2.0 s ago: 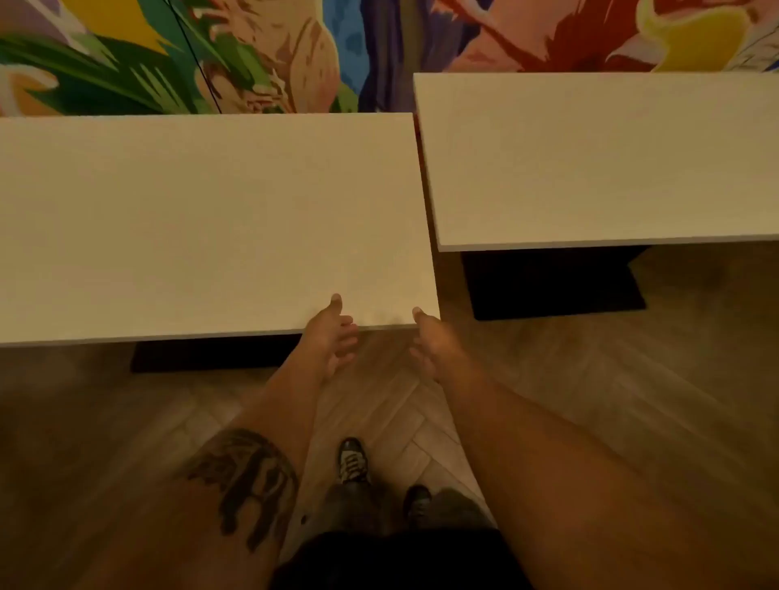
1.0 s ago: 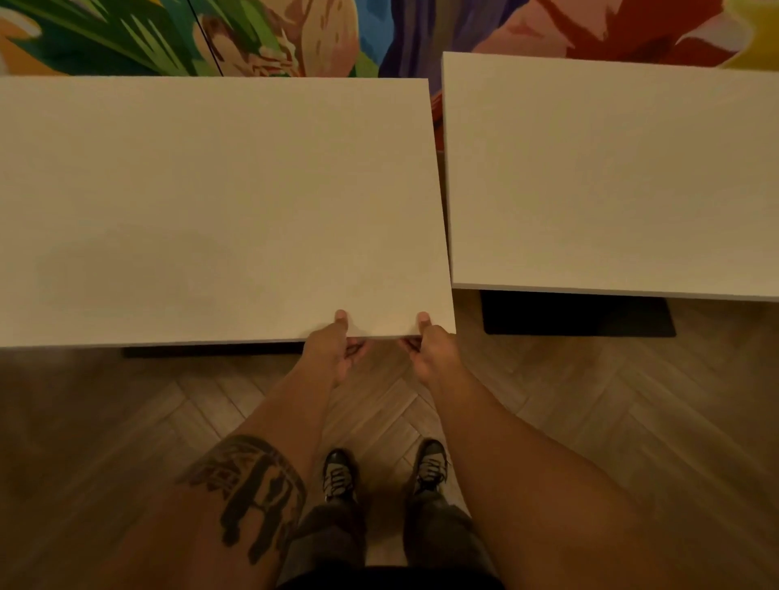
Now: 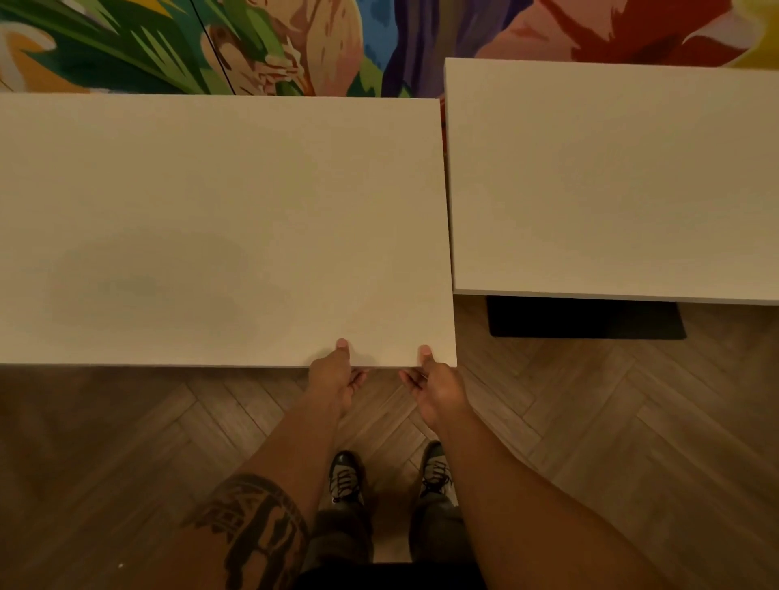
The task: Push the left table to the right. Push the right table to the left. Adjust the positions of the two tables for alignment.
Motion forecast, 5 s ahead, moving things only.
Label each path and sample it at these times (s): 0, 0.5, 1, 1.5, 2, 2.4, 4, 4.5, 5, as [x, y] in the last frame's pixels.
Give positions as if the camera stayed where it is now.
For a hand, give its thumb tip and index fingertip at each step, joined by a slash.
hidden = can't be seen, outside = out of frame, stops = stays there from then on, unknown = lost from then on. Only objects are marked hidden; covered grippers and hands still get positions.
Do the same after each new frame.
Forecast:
white rectangular table: [222, 230] [236, 236] [236, 236] [236, 236] [236, 236] [236, 236] [236, 236] [236, 236] [274, 241]
white rectangular table: [616, 180] [616, 180] [616, 180] [639, 184] [628, 187] [628, 198] hidden [614, 213] [614, 213]
left hand: [346, 341]/[353, 355] [413, 322]/[427, 363] [471, 272]/[479, 301] [472, 272]/[483, 280] [482, 263]/[486, 273] [485, 280]/[490, 288] unknown
right hand: [417, 353]/[415, 352] [482, 315]/[474, 325] [517, 276]/[506, 282] [508, 269]/[498, 277] [506, 272]/[496, 279] [510, 288]/[501, 295] unknown

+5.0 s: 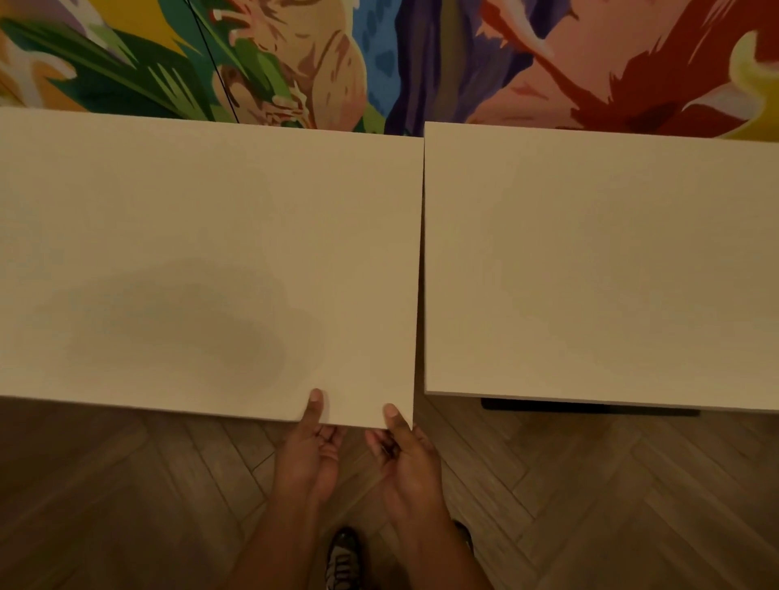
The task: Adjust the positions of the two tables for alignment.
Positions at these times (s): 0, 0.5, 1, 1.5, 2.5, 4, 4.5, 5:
white rectangular table: [208, 268] [218, 253] [210, 260] [222, 261] stops
white rectangular table: [601, 266] [601, 266] [601, 266] [621, 271] [632, 283] [611, 276] stops
left hand: [326, 395]/[333, 393] [346, 367]/[345, 365] [345, 371]/[347, 370] [456, 388]/[455, 386] [470, 402]/[461, 403] [359, 367]/[361, 373] [356, 374]/[364, 379] [387, 369]/[380, 367]
right hand: [380, 413]/[382, 407] [396, 383]/[396, 384] [407, 384]/[403, 386] [482, 368]/[472, 367] [494, 386]/[494, 387] [396, 380]/[394, 384] [396, 388]/[392, 387] [479, 382]/[476, 389]

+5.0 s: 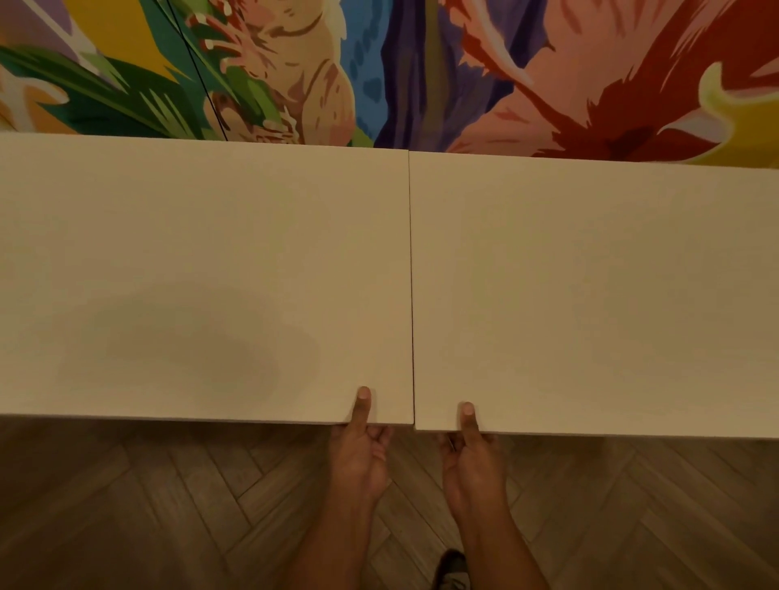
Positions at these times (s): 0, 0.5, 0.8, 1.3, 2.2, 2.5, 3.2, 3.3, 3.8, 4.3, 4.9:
white rectangular table: [206, 281] [213, 281] [212, 279] [220, 279] [224, 280] [223, 279] [221, 281] [222, 282] [235, 277] stops
white rectangular table: [595, 297] [597, 296] [584, 292] [584, 293] [582, 292] [584, 292] [589, 295] [589, 295] [579, 289] [579, 293] [567, 287]
left hand: [371, 393]/[365, 390] [373, 396]/[366, 394] [377, 389]/[387, 392] [387, 393]/[386, 394] [390, 395]/[387, 401] [390, 396]/[382, 402] [416, 403]/[421, 417] [416, 403]/[421, 419] [430, 407]/[433, 412] [459, 414]/[452, 425] [452, 411]/[450, 423]
right hand: [464, 405]/[462, 412] [463, 402]/[459, 411] [433, 401]/[417, 401] [434, 400]/[411, 404] [433, 400]/[409, 409] [433, 400]/[410, 409] [430, 401]/[410, 421] [429, 401]/[409, 426] [450, 394]/[433, 396] [447, 394]/[435, 408] [444, 389]/[436, 408]

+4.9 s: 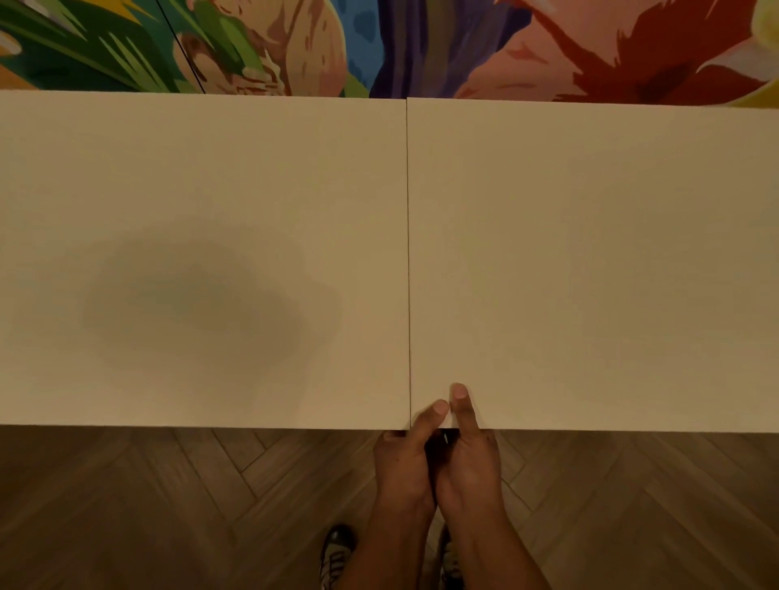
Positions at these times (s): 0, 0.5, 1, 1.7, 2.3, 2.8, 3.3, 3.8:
white rectangular table: [204, 260] [204, 260] [192, 264] [184, 265] [188, 264] [185, 267] [195, 261] [198, 263]
left hand: [454, 411]/[452, 420] [411, 406]/[420, 411] [353, 388]/[376, 399] [354, 389]/[365, 403] [354, 384]/[373, 389] [357, 387]/[370, 398] [356, 389]/[369, 404] [369, 388]/[386, 388]
right hand: [445, 388]/[436, 407] [424, 398]/[402, 410] [369, 413]/[363, 426] [370, 413]/[381, 419] [372, 409]/[385, 417] [369, 413]/[383, 422] [370, 416]/[369, 428] [388, 414]/[382, 432]

